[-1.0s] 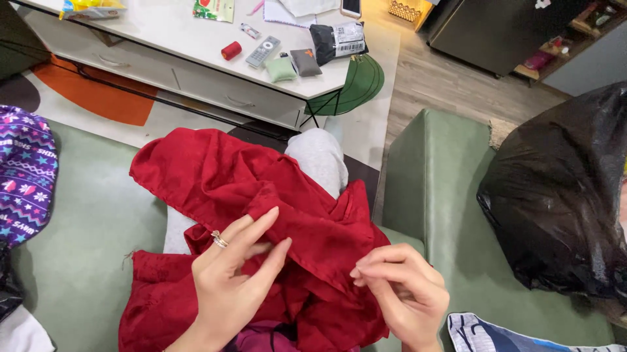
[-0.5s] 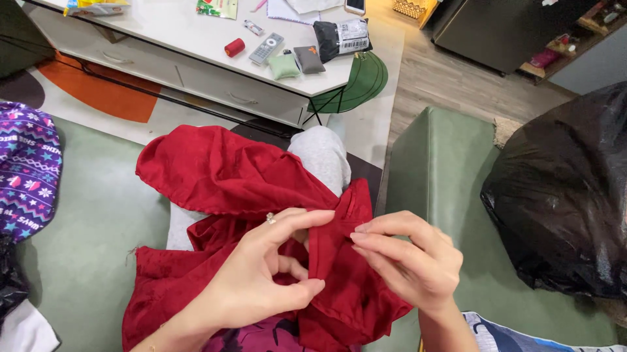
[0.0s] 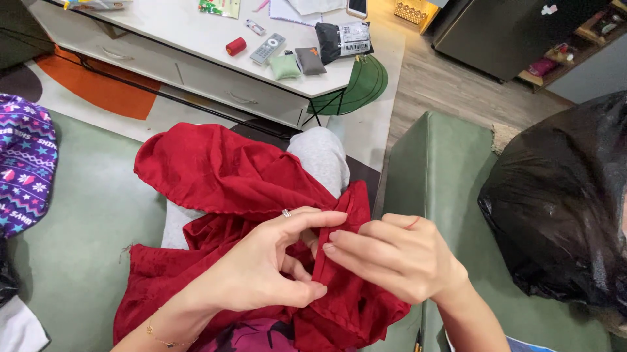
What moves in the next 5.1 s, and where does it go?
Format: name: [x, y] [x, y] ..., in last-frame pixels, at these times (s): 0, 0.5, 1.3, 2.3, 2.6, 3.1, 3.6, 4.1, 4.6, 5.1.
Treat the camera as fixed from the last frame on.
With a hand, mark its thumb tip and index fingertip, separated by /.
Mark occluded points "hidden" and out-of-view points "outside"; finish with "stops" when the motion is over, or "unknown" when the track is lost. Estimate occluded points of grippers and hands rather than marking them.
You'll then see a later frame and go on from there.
sewing needle with red thread: [329, 243] [340, 244] [315, 186] [336, 261] [341, 255] [339, 251] [339, 243] [328, 246] [331, 258] [329, 259]
left hand: [321, 292]/[347, 220] [322, 290]/[351, 224] [342, 296]/[367, 249] [325, 251]/[315, 214] [326, 255]/[320, 215] [324, 257]/[316, 216] [325, 259]/[318, 219] [326, 261]/[324, 225] [326, 262]/[325, 222] [321, 263]/[321, 218]
right hand: [357, 258]/[333, 246] [348, 277]/[337, 252] [321, 192]/[319, 189] [332, 260]/[340, 265] [359, 262]/[351, 264] [354, 259]/[347, 261] [349, 253]/[350, 246] [341, 256]/[339, 249] [349, 263]/[340, 259] [337, 269]/[337, 260]

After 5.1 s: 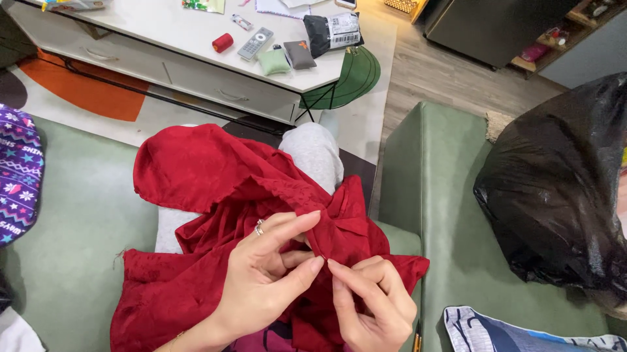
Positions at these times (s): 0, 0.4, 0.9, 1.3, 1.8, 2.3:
sewing needle with red thread: [326, 259] [328, 259] [329, 268] [327, 268] [326, 269] [330, 273]
left hand: [319, 263]/[316, 218] [320, 264]/[318, 220] [321, 271]/[319, 221] [320, 271]/[315, 220] [318, 274]/[315, 224] [322, 276]/[319, 231]
right hand: [335, 268]/[335, 260] [338, 267]/[337, 258] [332, 275]/[335, 266] [328, 276]/[331, 268] [327, 274]/[330, 270] [326, 280]/[333, 275]

